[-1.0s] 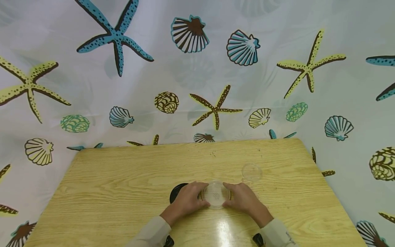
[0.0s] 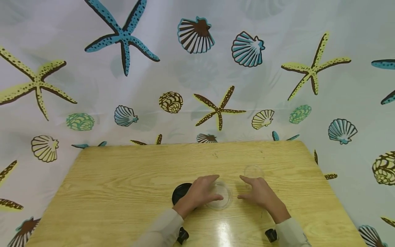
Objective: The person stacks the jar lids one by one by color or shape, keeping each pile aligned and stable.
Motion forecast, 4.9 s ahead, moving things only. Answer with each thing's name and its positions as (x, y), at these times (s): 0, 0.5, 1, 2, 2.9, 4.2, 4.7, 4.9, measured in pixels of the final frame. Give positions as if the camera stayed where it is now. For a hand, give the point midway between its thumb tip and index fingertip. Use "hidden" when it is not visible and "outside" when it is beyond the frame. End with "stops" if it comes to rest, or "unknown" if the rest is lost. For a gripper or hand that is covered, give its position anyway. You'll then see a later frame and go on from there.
clear round jar lid: (254, 174) (254, 174) (254, 174) (254, 174) (255, 174) (250, 169) (244, 171) (242, 173)
left hand: (209, 179) (216, 172) (225, 167) (233, 168) (234, 168) (230, 163) (223, 165) (222, 166)
right hand: (224, 180) (236, 170) (245, 165) (251, 167) (244, 167) (242, 163) (236, 165) (234, 166)

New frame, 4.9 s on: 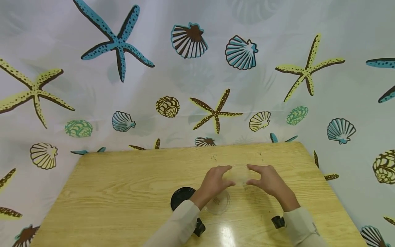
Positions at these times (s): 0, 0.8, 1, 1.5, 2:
clear round jar lid: (239, 175) (227, 184) (224, 187) (219, 193) (217, 196)
left hand: (220, 169) (208, 179) (206, 181) (202, 186) (200, 189)
right hand: (232, 168) (219, 178) (217, 180) (212, 186) (210, 189)

